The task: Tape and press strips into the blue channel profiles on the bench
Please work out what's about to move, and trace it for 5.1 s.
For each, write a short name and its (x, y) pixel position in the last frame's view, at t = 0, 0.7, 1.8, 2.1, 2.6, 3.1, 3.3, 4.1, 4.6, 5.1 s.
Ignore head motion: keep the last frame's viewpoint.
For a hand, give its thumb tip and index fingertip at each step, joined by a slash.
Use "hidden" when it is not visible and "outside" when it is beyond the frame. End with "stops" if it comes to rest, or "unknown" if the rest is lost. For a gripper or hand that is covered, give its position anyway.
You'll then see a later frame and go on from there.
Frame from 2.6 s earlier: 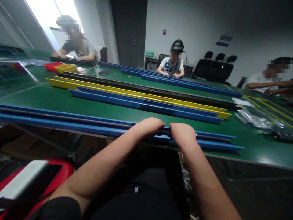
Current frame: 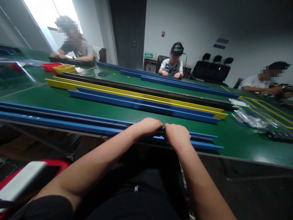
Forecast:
long blue channel profile with black strip: (103, 125) (95, 123) (96, 124) (99, 124) (99, 124) (98, 124) (98, 124) (94, 123) (90, 122) (90, 122)
left hand: (161, 131)/(159, 131) (150, 128)/(149, 127) (161, 131)/(159, 128) (164, 131)/(161, 128) (163, 133)/(161, 128) (162, 131)/(160, 128) (163, 130)/(160, 128) (144, 127)/(145, 125) stops
right hand: (169, 128)/(168, 130) (154, 126)/(156, 127) (170, 130)/(171, 129) (169, 130)/(172, 129) (169, 129)/(172, 130) (169, 129)/(172, 130) (169, 128)/(172, 130) (169, 128)/(172, 130) (164, 131)/(165, 127) (164, 127)/(166, 122)

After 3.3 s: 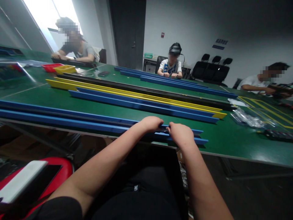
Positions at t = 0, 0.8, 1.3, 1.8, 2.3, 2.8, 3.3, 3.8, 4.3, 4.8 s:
long blue channel profile with black strip: (98, 123) (94, 122) (91, 121) (90, 122) (90, 121) (88, 121) (89, 121) (91, 122) (94, 122) (90, 121)
left hand: (162, 130)/(159, 128) (144, 127)/(144, 124) (143, 127)/(144, 124) (143, 127)/(143, 125) (143, 127)/(143, 124) (143, 128)/(143, 124) (144, 127)/(144, 124) (156, 129)/(154, 126) (159, 129)/(158, 128) (153, 128)/(151, 127)
right hand: (168, 128)/(171, 129) (168, 128)/(171, 129) (163, 130)/(164, 126) (163, 125)/(165, 121) (169, 127)/(172, 125) (170, 130)/(174, 130) (173, 128)/(172, 129) (172, 128)/(171, 129) (172, 127)/(172, 129) (164, 127)/(168, 128)

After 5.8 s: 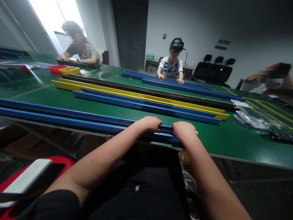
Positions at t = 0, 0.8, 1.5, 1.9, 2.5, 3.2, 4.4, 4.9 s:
long blue channel profile with black strip: (92, 122) (96, 123) (89, 120) (89, 121) (89, 122) (94, 123) (82, 120) (84, 120)
left hand: (160, 130)/(159, 128) (164, 130)/(164, 129) (154, 130)/(152, 129) (154, 131)/(154, 128) (165, 132)/(163, 130) (168, 132)/(164, 130) (153, 130)/(152, 128) (164, 133)/(162, 130)
right hand: (177, 129)/(176, 130) (176, 129)/(175, 130) (165, 128)/(169, 128) (173, 132)/(178, 132) (175, 131)/(177, 132) (174, 130)/(174, 132) (168, 133)/(172, 133) (169, 132)/(173, 131)

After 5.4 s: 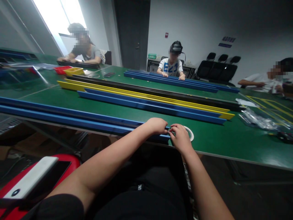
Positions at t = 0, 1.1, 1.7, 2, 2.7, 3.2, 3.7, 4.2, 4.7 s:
right hand: (170, 132)/(170, 133) (171, 133)/(170, 134) (175, 135)/(170, 128) (177, 131)/(170, 122) (175, 129)/(171, 118) (175, 127)/(173, 122) (175, 128)/(172, 122) (174, 127)/(175, 122) (180, 132)/(179, 129)

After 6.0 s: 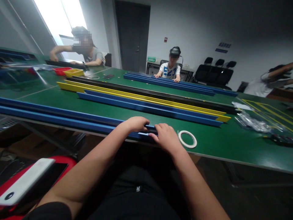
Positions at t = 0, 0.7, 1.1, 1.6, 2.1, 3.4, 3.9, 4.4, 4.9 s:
long blue channel profile with black strip: (80, 119) (77, 118) (78, 116) (76, 114) (84, 113) (116, 72) (170, 61) (214, 94) (184, 130)
left hand: (147, 130)/(147, 128) (150, 122)/(147, 122) (156, 134)/(154, 137) (141, 128)/(147, 132) (100, 116)/(114, 109) unknown
right hand: (151, 134)/(157, 130) (146, 135)/(153, 128) (150, 130)/(154, 127) (148, 126)/(154, 127) (153, 129)/(160, 121) (147, 159)/(151, 150) (172, 102)/(147, 94) (184, 118)/(172, 115) (193, 134)/(184, 124)

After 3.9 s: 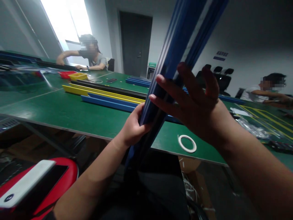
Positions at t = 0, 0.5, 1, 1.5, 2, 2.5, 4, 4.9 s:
long blue channel profile with black strip: (172, 73) (210, 102) (184, 134) (187, 138) (188, 139) (190, 139) (193, 143) (203, 146)
white tape roll: (187, 144) (187, 144) (187, 144) hidden hidden hidden (166, 124) (168, 125)
left hand: (154, 124)/(153, 104) (159, 142)/(168, 129) (166, 135)/(175, 131) (164, 132)/(174, 130) (168, 134)/(168, 128) (168, 142)/(164, 128) (165, 143)/(162, 130) (151, 141)/(148, 128)
right hand: (173, 108)/(152, 101) (184, 123)/(172, 119) (192, 138)/(184, 129) (180, 142)/(178, 130) (173, 141)/(175, 128) (178, 142)/(179, 134) (167, 126)/(168, 125) (195, 137)/(194, 138)

